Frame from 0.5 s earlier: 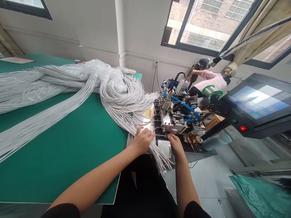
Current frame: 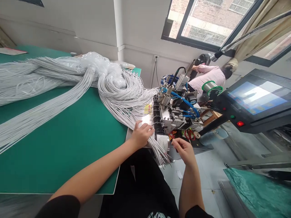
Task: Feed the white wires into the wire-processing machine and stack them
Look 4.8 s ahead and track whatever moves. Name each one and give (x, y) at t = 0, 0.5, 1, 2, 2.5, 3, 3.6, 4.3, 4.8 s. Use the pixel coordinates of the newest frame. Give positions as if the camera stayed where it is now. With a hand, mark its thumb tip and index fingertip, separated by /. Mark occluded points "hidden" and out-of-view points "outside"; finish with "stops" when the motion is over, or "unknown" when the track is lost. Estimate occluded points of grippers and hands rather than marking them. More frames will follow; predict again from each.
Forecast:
single white wire: hidden (163, 138) (162, 133) (160, 130) (159, 128) (158, 122) hidden hidden hidden
single white wire: hidden hidden hidden hidden hidden (163, 146) (163, 134) stops
right hand: (173, 140)/(172, 145) (171, 141)/(170, 143) (171, 132)/(170, 133) (167, 130)/(167, 134) (168, 131)/(168, 135) (168, 153)/(170, 156) (173, 133)/(170, 131) stops

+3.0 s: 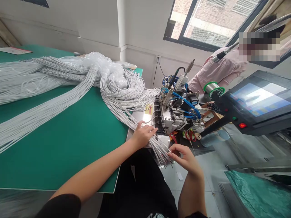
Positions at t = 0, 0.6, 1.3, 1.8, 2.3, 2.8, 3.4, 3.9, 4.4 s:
single white wire: (164, 147) (164, 135) (163, 133) (163, 133) (163, 131) (161, 131) (158, 123) hidden hidden
single white wire: hidden hidden hidden hidden hidden hidden hidden (162, 141) (163, 133)
right hand: (169, 154)/(171, 157) (174, 134)/(171, 132) (173, 134)/(171, 132) (172, 133)/(170, 132) (168, 132)/(168, 133) (167, 131)/(168, 135) (171, 142)/(172, 145) (168, 148)/(169, 148) unknown

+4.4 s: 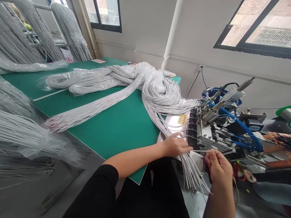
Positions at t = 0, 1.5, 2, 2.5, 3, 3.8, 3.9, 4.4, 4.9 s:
bundle of white wires: (185, 159) (183, 156) (185, 156) (185, 157) (182, 165) (185, 157) stops
single white wire: (200, 151) (194, 147) (194, 138) hidden hidden hidden hidden hidden hidden
single white wire: hidden hidden hidden (200, 163) (204, 163) (197, 149) (197, 148) (195, 147) (194, 147)
left hand: (187, 148)/(190, 148) (178, 146)/(184, 144) (185, 145)/(189, 145) (183, 145)/(190, 145) (190, 161)/(192, 158) (179, 144)/(184, 146) (181, 144)/(188, 144) (179, 145)/(187, 145) (178, 145)/(186, 145)

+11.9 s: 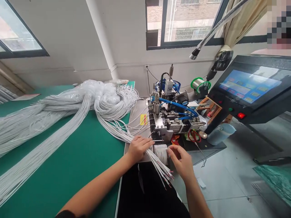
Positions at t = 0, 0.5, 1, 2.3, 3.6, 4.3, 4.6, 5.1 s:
bundle of white wires: (151, 154) (153, 154) (153, 151) (154, 152) (150, 161) (150, 156) (151, 155) (151, 153)
single white wire: hidden hidden hidden hidden (160, 146) (157, 141) stops
left hand: (148, 145)/(155, 144) (152, 145)/(156, 146) (150, 141)/(155, 139) (149, 144)/(157, 139) (153, 150)/(154, 146) (146, 144)/(153, 142) stops
right hand: (169, 150)/(168, 150) (163, 139)/(163, 141) (164, 138)/(165, 141) (170, 141)/(170, 145) (169, 140)/(170, 141) (165, 140)/(166, 142) stops

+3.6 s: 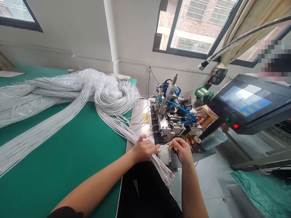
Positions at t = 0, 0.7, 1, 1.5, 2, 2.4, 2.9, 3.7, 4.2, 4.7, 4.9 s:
bundle of white wires: (155, 159) (154, 154) (153, 154) (154, 152) (153, 153) (153, 154) (153, 160) (154, 153) stops
single white wire: (165, 146) (162, 141) (161, 140) (161, 140) (157, 135) hidden hidden hidden hidden hidden hidden
single white wire: hidden hidden hidden hidden hidden (167, 162) (162, 151) (159, 142) (158, 141) (157, 138) (157, 138)
left hand: (158, 149)/(158, 146) (150, 143)/(157, 141) (149, 143)/(155, 140) (148, 144)/(155, 140) (150, 143)/(154, 139) (149, 143)/(156, 141) (157, 152)/(159, 148) (150, 143)/(158, 140) (149, 145)/(156, 141) stops
right hand: (173, 141)/(173, 142) (168, 140)/(168, 142) (167, 139)/(167, 143) (166, 139)/(168, 143) (171, 144)/(170, 148) (177, 163)/(176, 166) (172, 143)/(170, 145) (167, 140)/(167, 141) (166, 139)/(168, 143) (173, 147)/(172, 151) (167, 163)/(167, 164)

